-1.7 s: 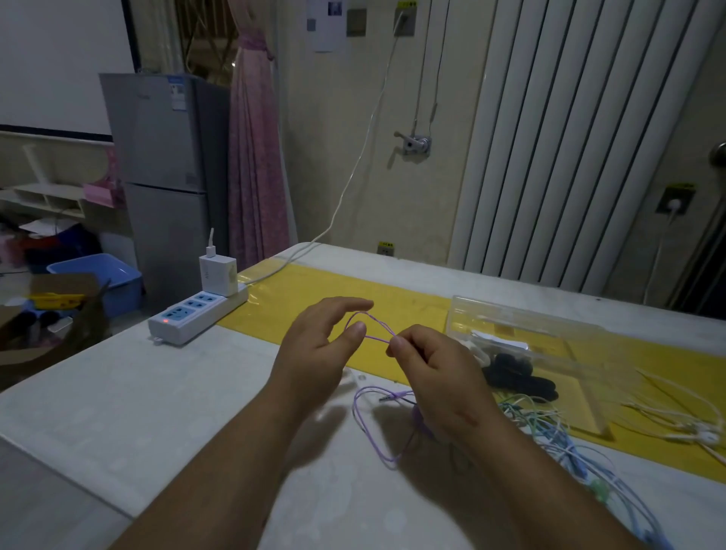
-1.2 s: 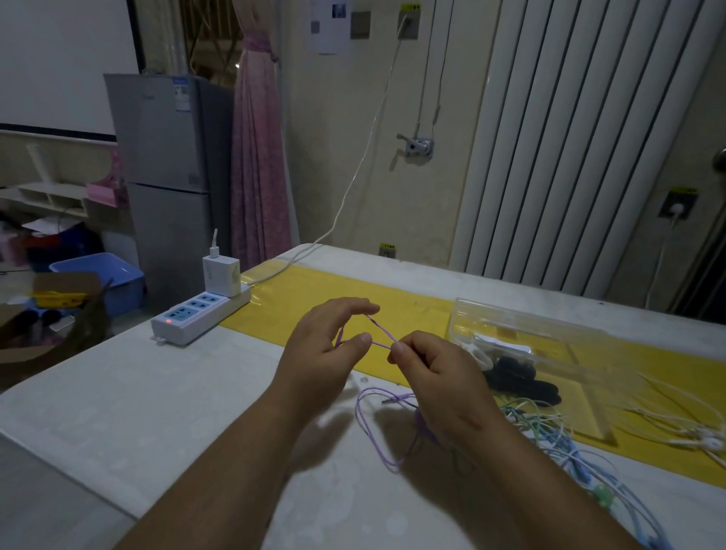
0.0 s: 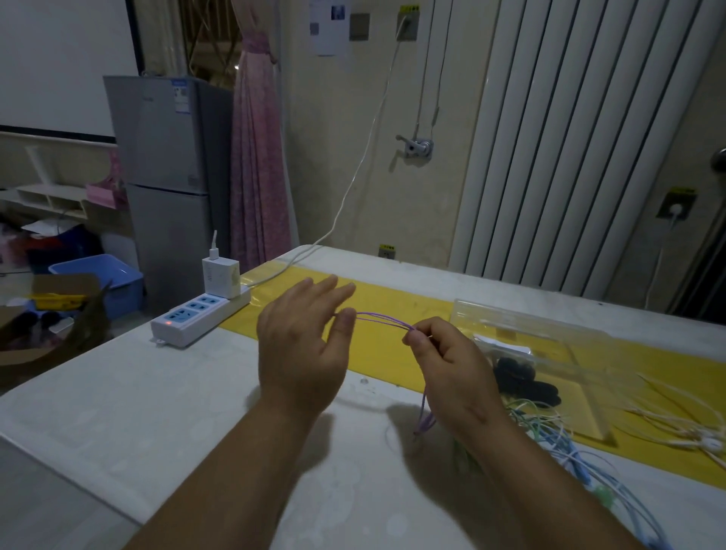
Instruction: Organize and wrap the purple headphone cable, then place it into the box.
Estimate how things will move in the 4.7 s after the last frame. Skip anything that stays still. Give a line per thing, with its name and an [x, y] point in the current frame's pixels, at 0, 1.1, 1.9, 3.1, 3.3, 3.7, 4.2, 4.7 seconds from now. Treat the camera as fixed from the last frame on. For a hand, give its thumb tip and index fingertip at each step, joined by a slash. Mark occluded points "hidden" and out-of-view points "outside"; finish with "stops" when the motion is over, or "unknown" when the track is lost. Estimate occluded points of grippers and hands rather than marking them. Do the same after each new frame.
purple earphone cable: [397, 329] [359, 346] [369, 380] [368, 371] [369, 376] [377, 356] [358, 345] [372, 334]
left hand: [348, 307]/[352, 283] [315, 294]/[324, 307] [366, 320]/[361, 334] [355, 317]/[359, 320] [364, 327]/[371, 330] [336, 304]/[352, 325] [286, 304]/[306, 305] [336, 338]/[362, 297]
right hand: [410, 328]/[406, 345] [399, 351]/[386, 364] [394, 342]/[382, 358] [410, 325]/[405, 349] [395, 342]/[397, 336] [399, 351]/[399, 363] [404, 332]/[399, 356] [410, 331]/[401, 351]

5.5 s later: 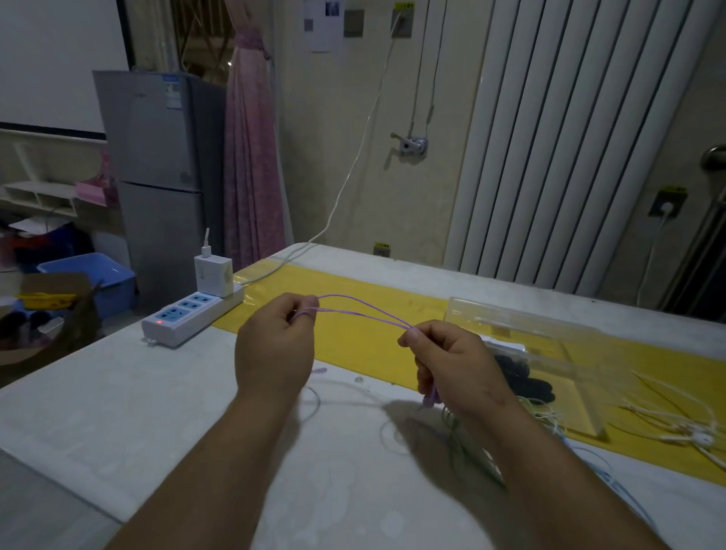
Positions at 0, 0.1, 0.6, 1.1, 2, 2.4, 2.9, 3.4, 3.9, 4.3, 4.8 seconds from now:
purple earphone cable: [357, 312] [358, 312] [338, 337] [353, 334] [329, 348] [364, 349] [378, 330] [370, 313] [421, 307] [414, 318] [380, 340]
left hand: [307, 293]/[316, 309] [310, 299]/[322, 297] [254, 303]/[270, 297] [338, 357]/[353, 287] [260, 286]/[278, 291] [344, 366]/[369, 307] [364, 348]/[352, 358] [357, 324]/[362, 333] [350, 324]/[348, 348] [352, 352]/[354, 362] [356, 327]/[356, 323]
right hand: [409, 330]/[398, 346] [413, 327]/[401, 344] [406, 330]/[397, 352] [410, 326]/[396, 345] [398, 340]/[393, 351] [398, 331]/[392, 347] [428, 312]/[415, 297] [416, 314]/[408, 343] [498, 291]/[476, 305] [494, 286]/[471, 305] [422, 330]/[408, 338]

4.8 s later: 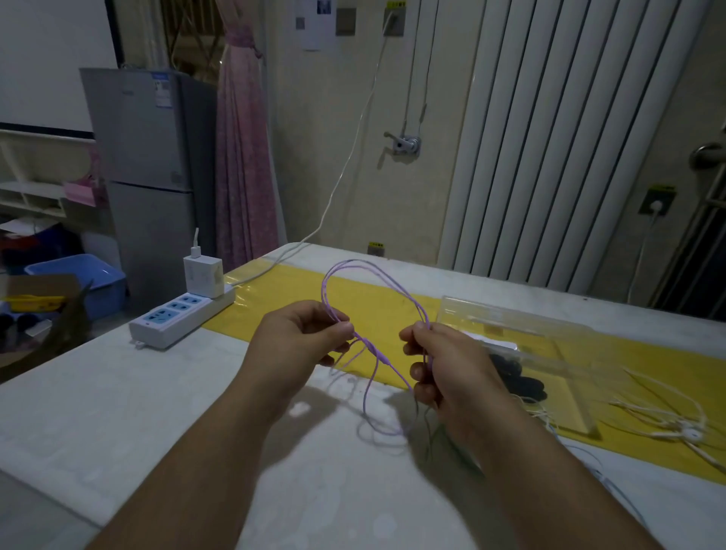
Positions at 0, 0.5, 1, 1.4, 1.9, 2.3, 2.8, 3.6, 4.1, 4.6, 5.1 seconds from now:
purple earphone cable: [372, 340] [358, 328] [347, 335] [337, 337] [342, 335] [347, 338] [348, 354] [338, 335] [326, 330] [339, 362] [366, 388]
left hand: [347, 327]/[347, 323] [338, 323]/[343, 319] [315, 310]/[328, 310] [285, 301]/[296, 302] [267, 289]/[283, 291] [265, 286]/[281, 289] [265, 286]/[269, 325] [253, 283]/[263, 279] [245, 282]/[262, 278] [273, 289]/[291, 306] [356, 325]/[340, 358]
right hand: [415, 329]/[399, 338] [375, 347]/[374, 336] [393, 322]/[397, 353] [380, 360]/[406, 380] [404, 336]/[417, 369] [407, 328]/[426, 363] [405, 333]/[414, 368] [388, 324]/[419, 366] [397, 331]/[402, 364] [399, 325]/[401, 355] [390, 326]/[387, 326]

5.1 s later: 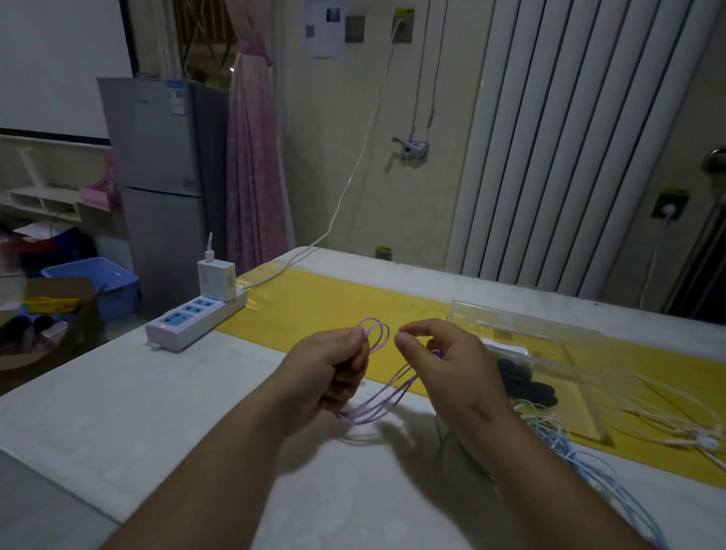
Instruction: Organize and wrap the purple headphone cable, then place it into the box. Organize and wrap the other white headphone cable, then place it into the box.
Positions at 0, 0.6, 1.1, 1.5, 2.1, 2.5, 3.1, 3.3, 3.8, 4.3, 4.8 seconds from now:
purple earphone cable: [377, 391] [398, 361] [404, 354] [391, 360] [355, 355] [359, 390] [437, 411] [454, 419] [446, 430] [457, 450] [476, 477]
tangled bunch of blue and green cables: [568, 457] [568, 457] [568, 457] [568, 457] [568, 457] [568, 457] [568, 457] [568, 457] [568, 457] [490, 416] [547, 476]
left hand: [367, 329]/[351, 362] [376, 367]/[385, 335] [371, 347]/[381, 349] [357, 332]/[368, 333] [340, 325]/[351, 323] [357, 361]/[362, 361] [447, 396]/[451, 389] [465, 395]/[473, 388] [472, 404]/[475, 396] [460, 393]/[475, 391] [533, 360]/[544, 351]
right hand: [401, 331]/[398, 331] [439, 330]/[436, 342] [450, 309]/[461, 344] [424, 331]/[418, 312] [357, 367]/[379, 394] [377, 422]/[377, 417] [477, 446]/[460, 431] [482, 441]/[473, 433] [476, 466]/[483, 447] [523, 426]/[533, 445] [598, 384]/[600, 409]

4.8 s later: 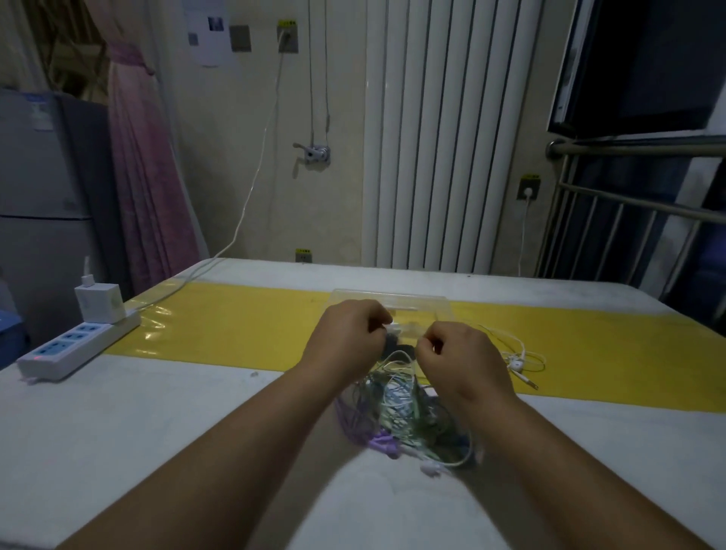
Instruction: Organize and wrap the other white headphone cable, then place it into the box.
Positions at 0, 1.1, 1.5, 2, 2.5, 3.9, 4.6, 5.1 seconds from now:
white earphone cable: [514, 358] [507, 360] [527, 342] [464, 276] [289, 322] [276, 370] [287, 385] [286, 386]
tangled bunch of blue and green cables: [411, 414] [401, 400] stops
left hand: [379, 324]/[390, 317] [492, 354]/[484, 350] [500, 342]/[500, 327] [452, 251]/[446, 254] [271, 307]/[272, 308] [244, 345]/[259, 349] [281, 367]/[281, 364] [271, 372]/[273, 372]
right hand: [424, 334]/[428, 352] [530, 358]/[523, 364] [534, 322]/[526, 322] [477, 254]/[470, 252] [308, 297]/[303, 307] [308, 336]/[289, 333] [295, 357]/[291, 352] [304, 357]/[297, 353]

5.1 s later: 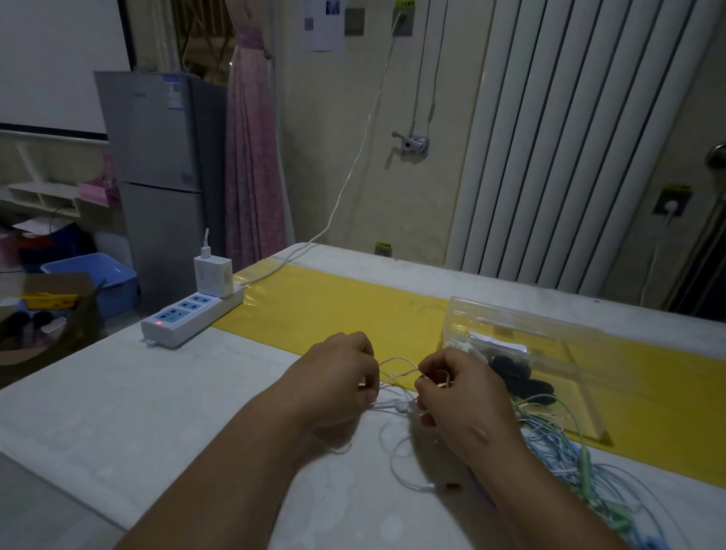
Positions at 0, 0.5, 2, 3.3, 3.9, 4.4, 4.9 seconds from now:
white earphone cable: [396, 406] [403, 409] [373, 394] [376, 406] [377, 412] [373, 398] [371, 378]
left hand: [378, 384]/[379, 385] [404, 401]/[398, 391] [348, 314]/[355, 324] [344, 347]/[375, 334] [363, 368]/[368, 362] [329, 327]/[335, 329] [296, 313]/[302, 309]
right hand: [420, 376]/[416, 371] [416, 377]/[412, 369] [436, 361]/[420, 356] [413, 375]/[415, 354] [423, 374]/[422, 365] [430, 383]/[420, 359] [443, 353]/[433, 353]

